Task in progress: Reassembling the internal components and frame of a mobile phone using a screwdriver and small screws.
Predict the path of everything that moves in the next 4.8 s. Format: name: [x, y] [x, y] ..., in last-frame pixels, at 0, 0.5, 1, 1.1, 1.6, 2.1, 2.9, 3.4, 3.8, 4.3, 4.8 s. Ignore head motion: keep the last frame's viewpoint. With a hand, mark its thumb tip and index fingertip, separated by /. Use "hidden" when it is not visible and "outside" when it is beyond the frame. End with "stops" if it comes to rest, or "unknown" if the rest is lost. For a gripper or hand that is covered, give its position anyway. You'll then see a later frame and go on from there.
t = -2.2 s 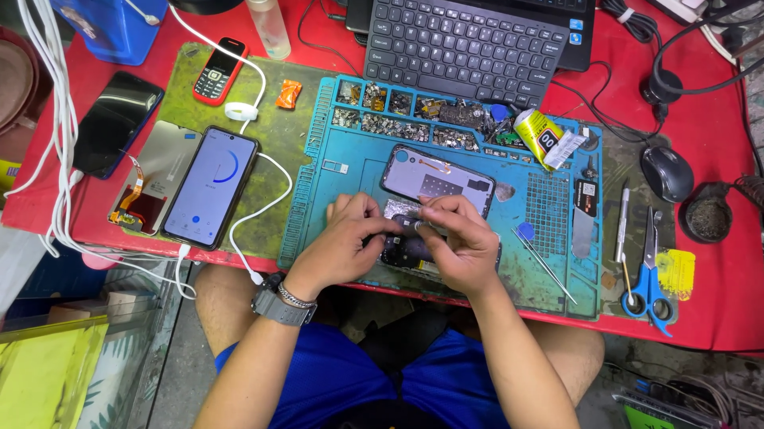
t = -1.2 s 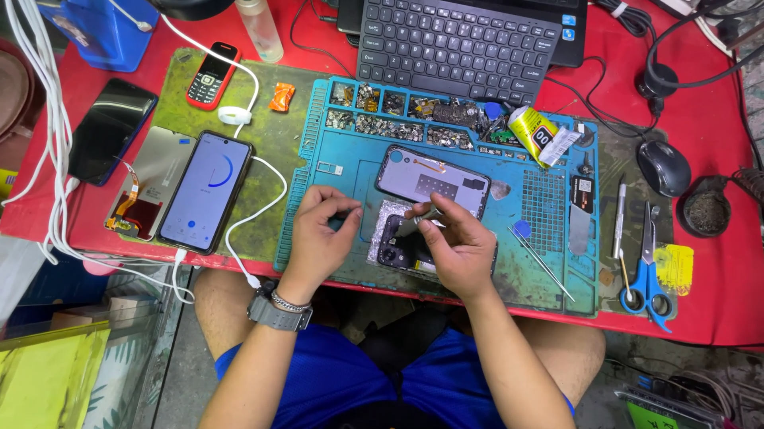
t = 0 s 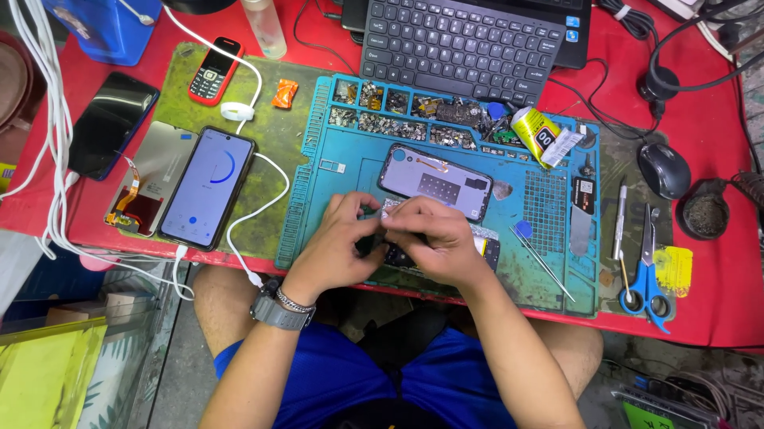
silver precision screwdriver: [386, 218] [388, 212] [404, 220] [409, 221] [405, 221] [392, 246] [391, 235] [396, 239] [403, 235] [414, 240] [400, 252]
left hand: [388, 253]/[389, 238] [379, 246]/[386, 241] [383, 248]/[385, 242] [384, 248]/[384, 242] [361, 214]/[362, 212] [364, 218]/[365, 210] [377, 248]/[382, 248] [377, 247]/[383, 250] [380, 266]/[381, 255] [367, 217]/[368, 211] [364, 218]/[368, 209]
right hand: [387, 233]/[387, 226] [401, 225]/[393, 214] [408, 229]/[411, 200] [415, 225]/[421, 194] [405, 235]/[410, 206] [385, 268]/[388, 244] [399, 238]/[383, 231] [398, 243]/[390, 229] [409, 238]/[410, 214] [415, 243]/[421, 215] [390, 271]/[397, 265]

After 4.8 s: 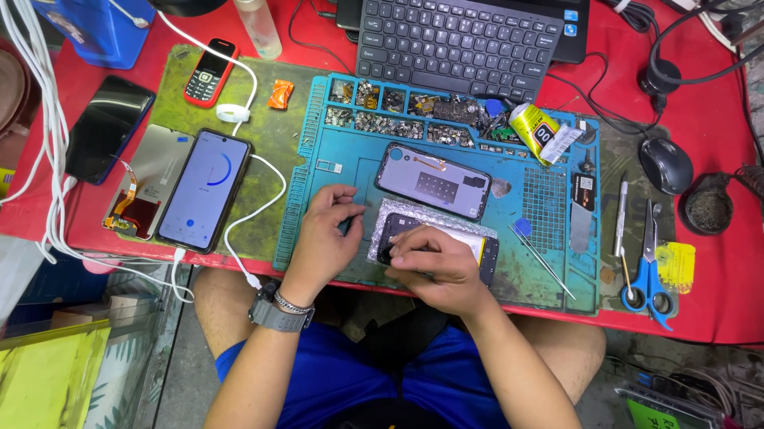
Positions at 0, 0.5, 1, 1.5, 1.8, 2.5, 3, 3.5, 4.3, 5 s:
silver precision screwdriver: [395, 253] [408, 252] [408, 250] [406, 249] [413, 246] [501, 245] [499, 246] stops
black motherboard cover plate: [393, 236] [393, 236] [393, 236] [393, 236] [393, 236] [393, 236] [430, 240] [410, 239] [296, 215] [299, 224]
left hand: [360, 218]/[364, 209] [377, 249]/[388, 236] [387, 271]/[390, 255] [385, 272]/[388, 260] [389, 267]/[388, 262] [348, 215]/[354, 205] [430, 258]/[416, 240] [411, 242]/[404, 245] [298, 215]/[294, 225] [408, 247]/[414, 235]
right hand: [386, 271]/[392, 266] [402, 253]/[399, 244] [410, 249]/[399, 239] [410, 255]/[414, 228] [417, 249]/[430, 218] [511, 245]/[539, 220] [499, 245]/[521, 214] stops

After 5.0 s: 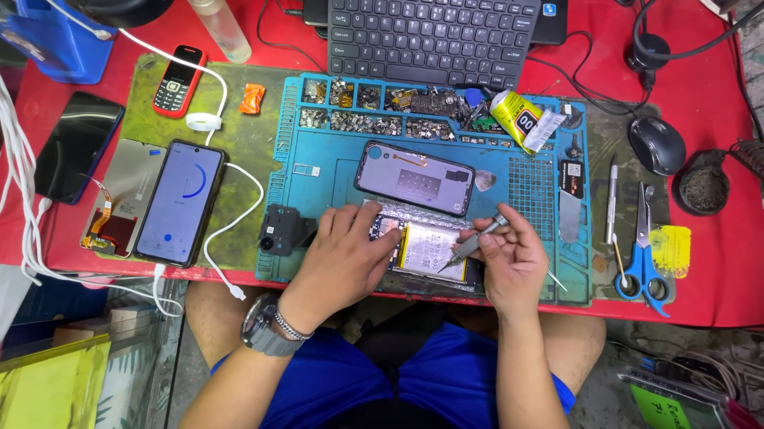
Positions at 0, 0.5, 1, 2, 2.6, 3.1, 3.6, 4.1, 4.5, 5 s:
silver precision screwdriver: [472, 243] [471, 244] [470, 244] [470, 244] [497, 205] [495, 216] stops
purple phone back cover: [415, 178] [415, 178] [415, 178] [415, 178] [418, 178] [440, 195] [430, 215] [435, 221] [442, 240] [444, 246]
left hand: [390, 247]/[396, 234] [392, 247]/[399, 231] [388, 258]/[398, 238] [341, 225]/[337, 209] [368, 146]/[370, 138] [370, 163]/[381, 154] [395, 228]/[393, 214] [398, 238]/[392, 235] [381, 267]/[387, 265] [382, 265]/[388, 261]
right hand: [483, 238]/[502, 206] [484, 237]/[503, 206] [484, 236]/[503, 205] [485, 237]/[503, 206] [489, 207]/[505, 178] [473, 209]/[478, 187] [470, 232]/[467, 228] [474, 252]/[464, 246] [472, 277]/[458, 270] [469, 292]/[470, 262]

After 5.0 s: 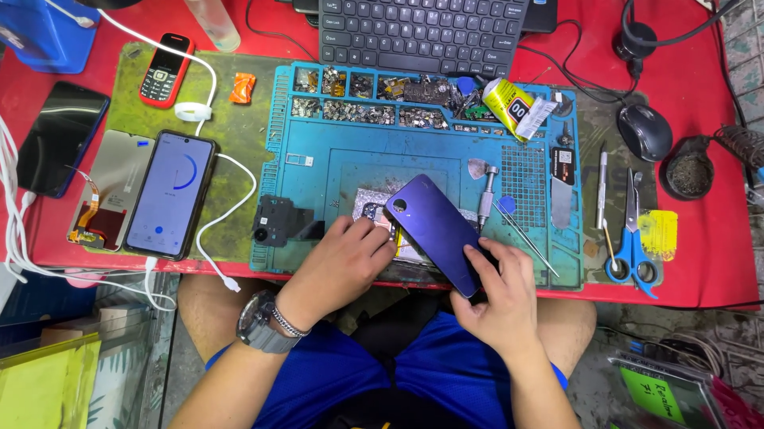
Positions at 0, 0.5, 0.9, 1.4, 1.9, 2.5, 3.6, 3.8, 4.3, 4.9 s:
left hand: [379, 253]/[385, 249] [378, 264]/[382, 254] [375, 265]/[382, 254] [375, 266]/[385, 253] [377, 268]/[386, 254] [379, 265]/[385, 252] [365, 268]/[386, 257] [372, 269]/[386, 257] [375, 273]/[385, 258] [366, 270]/[385, 254]
right hand: [465, 277]/[466, 247] [422, 281]/[420, 248] [409, 275]/[398, 248] [409, 278]/[400, 250] [409, 279]/[401, 250] [409, 278]/[401, 250] [407, 278]/[401, 250] [406, 278]/[401, 250] [407, 279]/[400, 250] [435, 266]/[453, 221]

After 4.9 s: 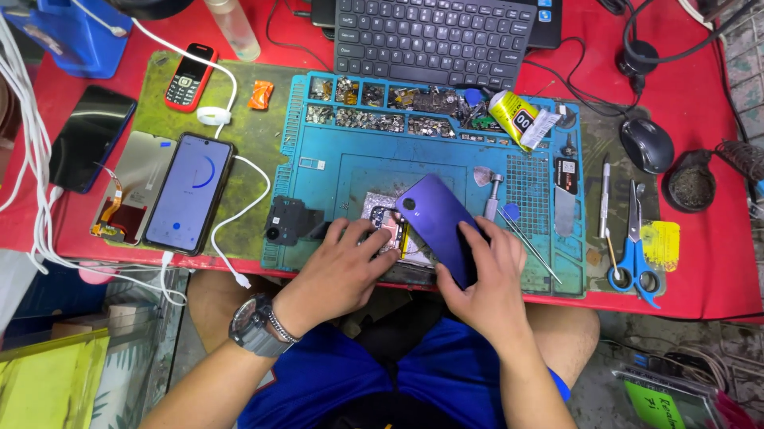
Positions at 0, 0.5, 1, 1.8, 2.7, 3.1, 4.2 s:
purple phone back cover: [444, 229] [455, 233] stops
black motherboard cover plate: [289, 222] [287, 223] [284, 225] [394, 235] stops
left hand: [375, 268]/[394, 253] [326, 253]/[340, 226] [281, 249]/[290, 210] [384, 263]/[397, 217] [379, 254]/[394, 227] [374, 256]/[389, 227] [374, 253]/[387, 239]
right hand: [442, 267]/[460, 223] [436, 264]/[474, 229] [521, 242]/[542, 225] [518, 244]/[534, 229] stops

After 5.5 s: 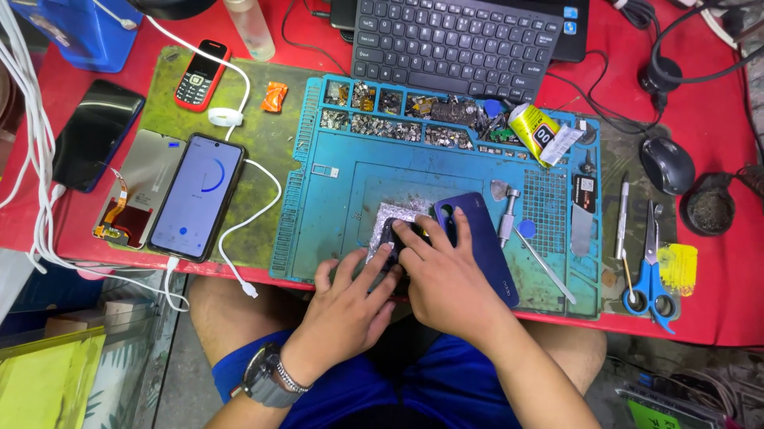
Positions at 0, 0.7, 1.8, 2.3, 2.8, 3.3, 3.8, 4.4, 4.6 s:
silver precision screwdriver: [507, 222] [507, 222] [509, 214] [535, 187] [489, 209] [385, 216] stops
left hand: [388, 305]/[395, 272] [389, 307]/[395, 273] [396, 300]/[403, 260] [396, 299]/[396, 273] [383, 301]/[395, 264] [339, 226]/[342, 221] [345, 229]/[345, 213] [347, 224]/[347, 219] [346, 224]/[346, 220]
right hand: [417, 279]/[407, 261] [428, 281]/[416, 270] [502, 226]/[523, 199] [524, 201]/[535, 164] [490, 212]/[524, 178] [392, 225]/[409, 201] [389, 218]/[410, 194] stops

